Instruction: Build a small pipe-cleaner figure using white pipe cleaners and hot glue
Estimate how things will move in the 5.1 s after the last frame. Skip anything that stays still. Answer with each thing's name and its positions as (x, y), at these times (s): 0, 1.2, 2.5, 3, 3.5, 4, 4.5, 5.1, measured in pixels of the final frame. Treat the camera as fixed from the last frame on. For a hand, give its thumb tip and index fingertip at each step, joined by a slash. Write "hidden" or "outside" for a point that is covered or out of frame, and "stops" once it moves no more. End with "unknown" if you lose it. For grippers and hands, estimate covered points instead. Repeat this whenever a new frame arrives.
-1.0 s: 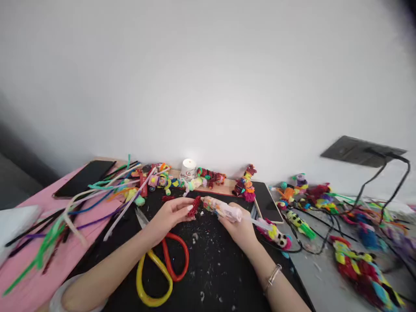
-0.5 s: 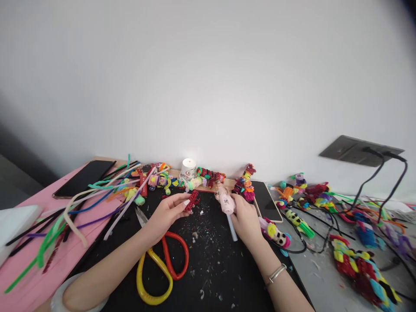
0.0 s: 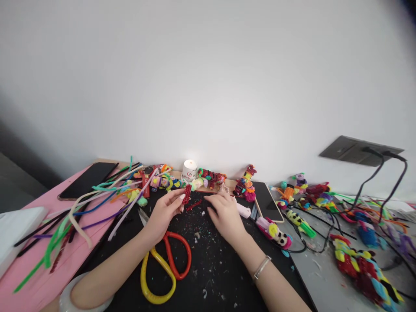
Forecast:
folded red tinsel pipe-cleaner piece: (187, 195) (194, 203) (195, 205) (195, 208) (197, 207) (197, 207) (197, 211) (198, 205)
short red tinsel pipe-cleaner strip: (193, 205) (204, 209) (199, 208) (198, 207) hidden hidden hidden hidden
left hand: (186, 196)/(187, 190) (193, 204)/(196, 197) (195, 206)/(198, 201) (194, 206)/(195, 201) (195, 206)/(195, 203) (195, 207)/(196, 203) (196, 207)/(198, 205) (196, 210)/(195, 203)
right hand: (210, 207)/(204, 199) (208, 203)/(207, 205) (203, 204)/(203, 204) (200, 204)/(199, 203) (205, 198)/(208, 196) (206, 199)/(208, 205) (206, 205)/(203, 203) (207, 206)/(202, 201)

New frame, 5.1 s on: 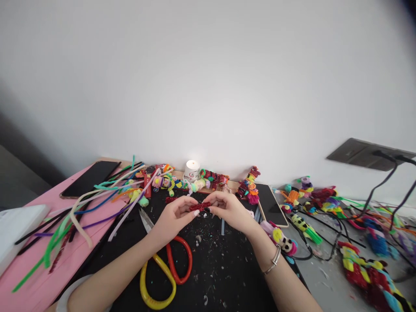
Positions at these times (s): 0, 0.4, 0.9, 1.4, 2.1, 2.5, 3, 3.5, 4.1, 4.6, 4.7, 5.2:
red and yellow scissors: (162, 254) (162, 254) (162, 254) (162, 254) (162, 254) (162, 254) (162, 254) (162, 254) (160, 254) (197, 257) (213, 255) (232, 198)
folded red tinsel pipe-cleaner piece: (200, 207) (199, 208) (198, 209) (201, 207) (202, 205) (201, 206) (215, 191) (193, 204) (178, 192) (171, 190) (172, 190) (186, 198)
left hand: (197, 212)/(197, 205) (198, 211)/(197, 206) (198, 212)/(197, 208) (196, 209)/(195, 205) (196, 208)/(196, 202) (196, 207)/(194, 203) (197, 211)/(196, 194) (196, 205)/(198, 202) (185, 194)/(180, 193) (175, 185)/(172, 187) (176, 186)/(174, 187) (190, 197)/(191, 200)
right hand: (209, 209)/(204, 203) (209, 209)/(204, 208) (208, 210)/(204, 212) (209, 208)/(206, 207) (210, 206)/(206, 201) (209, 206)/(207, 204) (223, 194)/(224, 190) (201, 208)/(204, 204) (168, 277)/(167, 252) (209, 266)/(212, 265) (233, 263)/(235, 266) (232, 210)/(232, 211)

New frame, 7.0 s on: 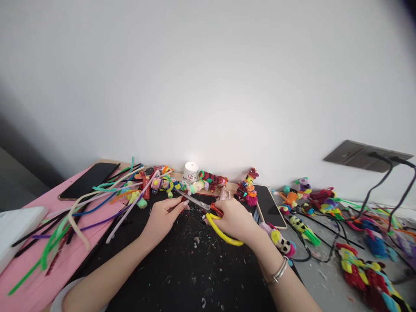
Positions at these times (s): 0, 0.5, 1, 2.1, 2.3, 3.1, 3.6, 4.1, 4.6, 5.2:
red and yellow scissors: (214, 216) (215, 211) (214, 216) (213, 212) (212, 215) (215, 216) (213, 214) (215, 210) (214, 216) (219, 202)
left hand: (187, 202)/(188, 210) (187, 201)/(190, 205) (186, 203)/(184, 213) (187, 201)/(186, 211) (187, 202)/(187, 211) (188, 204)/(185, 217) (189, 205)/(187, 216) (188, 202)/(187, 211) (188, 203)/(188, 213) (187, 200)/(187, 196)
right hand: (208, 218)/(220, 219) (206, 217)/(218, 208) (204, 224)/(217, 215) (206, 218)/(216, 208) (203, 223)/(215, 214) (212, 218)/(221, 219) (213, 215)/(221, 217) (208, 216)/(219, 209) (205, 222)/(220, 219) (212, 204)/(224, 210)

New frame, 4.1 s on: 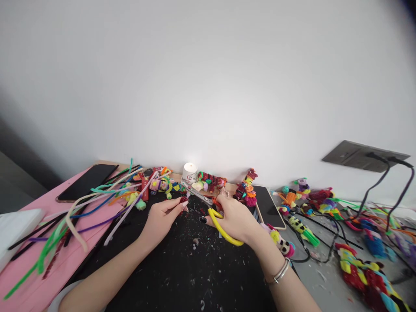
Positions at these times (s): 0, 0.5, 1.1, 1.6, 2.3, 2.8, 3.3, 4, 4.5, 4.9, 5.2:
red and yellow scissors: (213, 211) (212, 216) (217, 203) (218, 204) (214, 216) (214, 217) (215, 215) (215, 216) (214, 216) (216, 211) (213, 217)
left hand: (186, 203)/(186, 212) (187, 204)/(186, 214) (186, 201)/(185, 197) (188, 203)/(182, 204) (186, 200)/(184, 200) (185, 201)/(182, 203) stops
right hand: (206, 217)/(217, 210) (204, 223)/(218, 220) (210, 205)/(223, 211) (208, 212)/(218, 207) (206, 226)/(219, 218) (205, 228)/(219, 219) (206, 224)/(219, 214) (207, 226)/(220, 219) (205, 220)/(221, 220) (208, 218)/(218, 208) (205, 228)/(218, 219)

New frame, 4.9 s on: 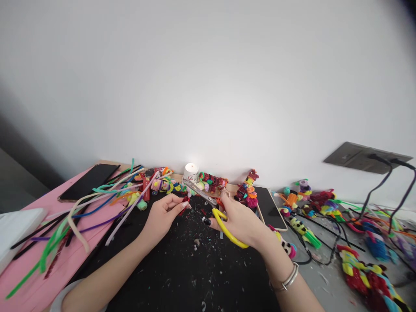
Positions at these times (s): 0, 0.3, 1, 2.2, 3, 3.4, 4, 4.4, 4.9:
red and yellow scissors: (217, 211) (215, 218) (215, 217) (219, 206) (193, 238) (233, 204) (214, 219) stops
left hand: (188, 203)/(184, 206) (188, 203)/(184, 206) (188, 202)/(185, 205) (188, 203)/(185, 205) (189, 202)/(180, 197) (191, 204)/(182, 201) (188, 204)/(181, 203) (187, 204)/(184, 199) (187, 205)/(185, 201)
right hand: (209, 219)/(219, 209) (206, 229)/(219, 220) (215, 219)/(222, 223) (213, 207)/(224, 212) (196, 241)/(202, 234) (220, 205)/(230, 216) (204, 225)/(218, 221) stops

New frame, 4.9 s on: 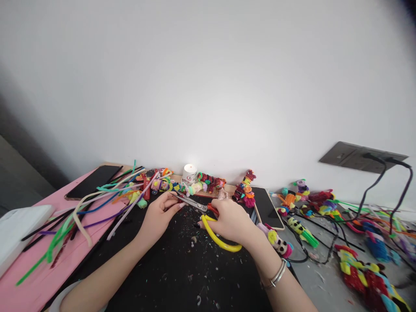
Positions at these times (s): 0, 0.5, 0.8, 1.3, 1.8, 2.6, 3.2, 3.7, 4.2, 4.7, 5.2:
red and yellow scissors: (209, 216) (211, 208) (209, 210) (207, 215) (207, 212) (206, 215) (205, 222) (180, 250) stops
folded red tinsel pipe-cleaner piece: (180, 200) (181, 197) (181, 199) (180, 201) (181, 198) (179, 201) (169, 197) (176, 201) (177, 218) (178, 221) (178, 225)
left hand: (184, 202)/(183, 198) (183, 201)/(178, 199) (184, 201)/(178, 201) (184, 203)/(183, 200) (184, 203)/(179, 202) (184, 204)/(180, 204) (168, 195)/(164, 196) (177, 195)/(173, 196) (181, 211)/(182, 208) (182, 214)/(182, 212) (182, 219)/(182, 218)
right hand: (201, 222)/(214, 216) (205, 212)/(217, 210) (202, 220)/(213, 206) (201, 221)/(212, 213) (206, 213)/(213, 214) (201, 221)/(213, 215) (209, 225)/(215, 222) (192, 222)/(189, 228) (198, 216)/(195, 214) (202, 209)/(201, 216) (208, 215)/(200, 220)

